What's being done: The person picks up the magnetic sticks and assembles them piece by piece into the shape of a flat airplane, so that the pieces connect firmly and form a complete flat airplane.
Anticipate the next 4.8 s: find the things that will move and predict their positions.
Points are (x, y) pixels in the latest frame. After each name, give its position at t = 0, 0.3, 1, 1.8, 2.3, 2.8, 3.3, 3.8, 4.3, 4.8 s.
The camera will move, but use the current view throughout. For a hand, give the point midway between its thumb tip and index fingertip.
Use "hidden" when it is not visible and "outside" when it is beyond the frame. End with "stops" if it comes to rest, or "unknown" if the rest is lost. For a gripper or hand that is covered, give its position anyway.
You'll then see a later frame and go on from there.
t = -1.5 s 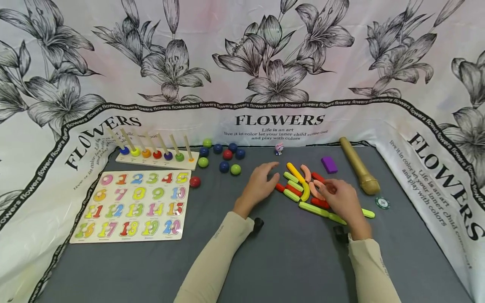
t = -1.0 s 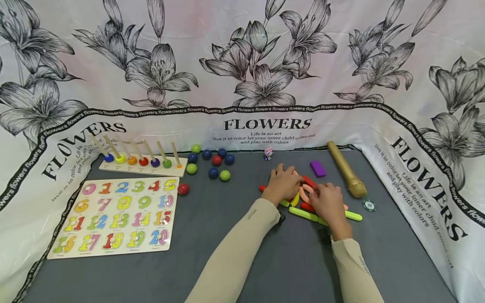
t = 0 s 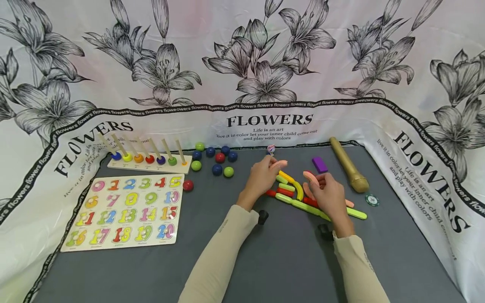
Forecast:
pink curved magnetic stick: (280, 164) (250, 178) (225, 197) (223, 203) (215, 208) (200, 212) (201, 214) stops
pink curved magnetic stick: (311, 178) (289, 179) (239, 193) (239, 192) (230, 192) (206, 188) (202, 192) stops
short red magnetic stick: (271, 194) (271, 194) (271, 194) (271, 194) (271, 194) (271, 194) (271, 194) (268, 191) (264, 189) (263, 181)
left hand: (285, 163) (255, 177) (232, 196) (232, 197) (222, 200) (201, 204) (199, 207) (202, 198) stops
right hand: (316, 180) (294, 181) (245, 197) (240, 190) (237, 191) (215, 185) (210, 188) (233, 175) (267, 187) (264, 182)

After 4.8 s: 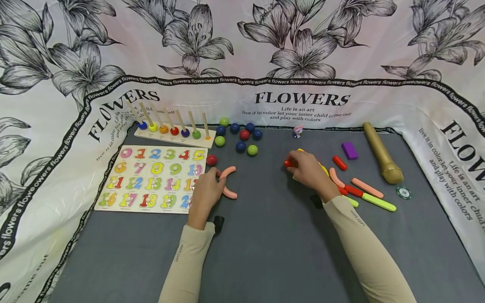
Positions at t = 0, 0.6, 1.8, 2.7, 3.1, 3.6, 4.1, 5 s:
short red magnetic stick: (290, 164) (260, 167) (242, 168) stops
short red magnetic stick: (310, 176) (310, 176) hidden (308, 172) (305, 165) (246, 188) (243, 190) (243, 193)
left hand: (228, 176) (229, 177) (232, 180) (232, 184) (233, 188) (234, 186) (232, 183) (229, 183)
right hand: (291, 165) (260, 167) (301, 168) (310, 173) (305, 168) (249, 189) (243, 189) (212, 159)

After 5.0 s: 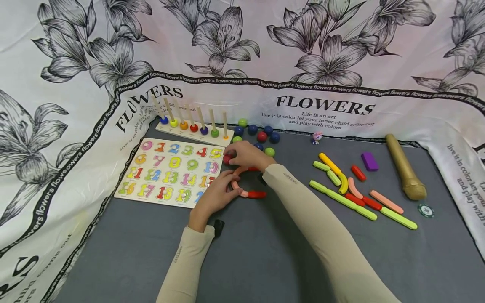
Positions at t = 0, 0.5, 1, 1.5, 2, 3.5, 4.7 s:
red magnetic ball: (227, 159) (267, 151) (273, 166) (269, 166) (267, 165) (268, 163) (270, 168)
red magnetic ball: (261, 136) (261, 136) (261, 136) (261, 136) (262, 136) (274, 187) (278, 201)
left hand: (245, 184) (247, 170) (258, 167) (256, 166) (253, 169) (266, 191) (263, 183)
right hand: (230, 159) (269, 152) (276, 165) (274, 161) (264, 137) (275, 187) (325, 165)

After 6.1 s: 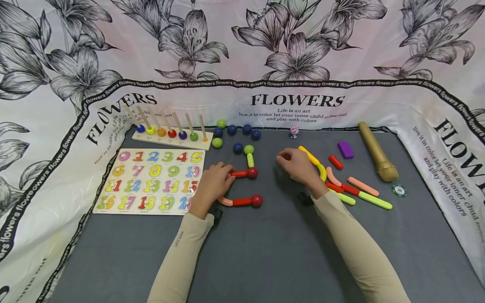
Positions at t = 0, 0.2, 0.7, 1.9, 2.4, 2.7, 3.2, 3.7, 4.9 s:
short lime green magnetic stick: (303, 169) (299, 169) (289, 168) (258, 213) (256, 216) stops
left hand: (239, 174) (239, 174) (247, 182) (254, 199) (253, 199) (249, 176) (242, 175) (246, 173) (256, 169)
right hand: (281, 158) (302, 164) (291, 171) (262, 214) (263, 216) (265, 214) (277, 203) (317, 168) (331, 174)

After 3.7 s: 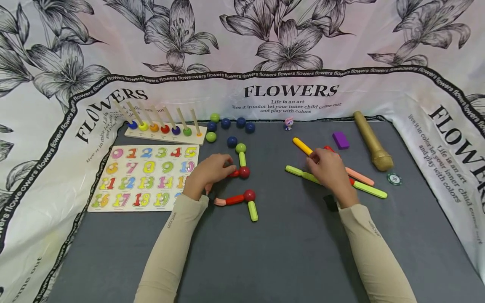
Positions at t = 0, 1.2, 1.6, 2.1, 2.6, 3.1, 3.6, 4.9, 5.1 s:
yellow curved magnetic stick: hidden hidden (294, 138) (254, 137) (251, 140) (254, 140) stops
dark blue magnetic ball: (232, 142) (232, 142) (232, 142) (232, 142) (232, 142) (231, 143) (257, 122) (271, 142) (271, 142)
left hand: (240, 168) (251, 162) (249, 161) (248, 161) (247, 161) (248, 160) (248, 158) (255, 142) (255, 142)
right hand: (311, 160) (326, 165) (295, 139) (258, 137) (257, 133) (232, 136) (252, 125) (297, 137) (306, 146)

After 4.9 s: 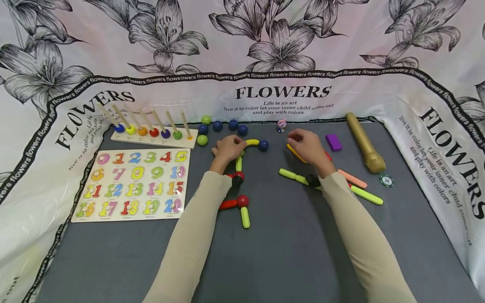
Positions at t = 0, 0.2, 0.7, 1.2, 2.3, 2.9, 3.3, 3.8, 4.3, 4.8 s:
yellow straight magnetic stick: (296, 152) (297, 153) (281, 157) (268, 160) stops
green magnetic ball: (202, 140) (202, 140) (202, 140) (202, 140) (205, 140) (229, 154) (253, 170) (263, 178) (270, 177) (270, 177)
left hand: (248, 144) (248, 144) (248, 145) (248, 144) (212, 138) (236, 154) (259, 170) (267, 175) (247, 172) (244, 172)
right hand: (290, 139) (300, 148) (285, 160) (272, 164) (276, 160) (271, 162) (269, 159) (270, 160) (270, 159) (314, 148)

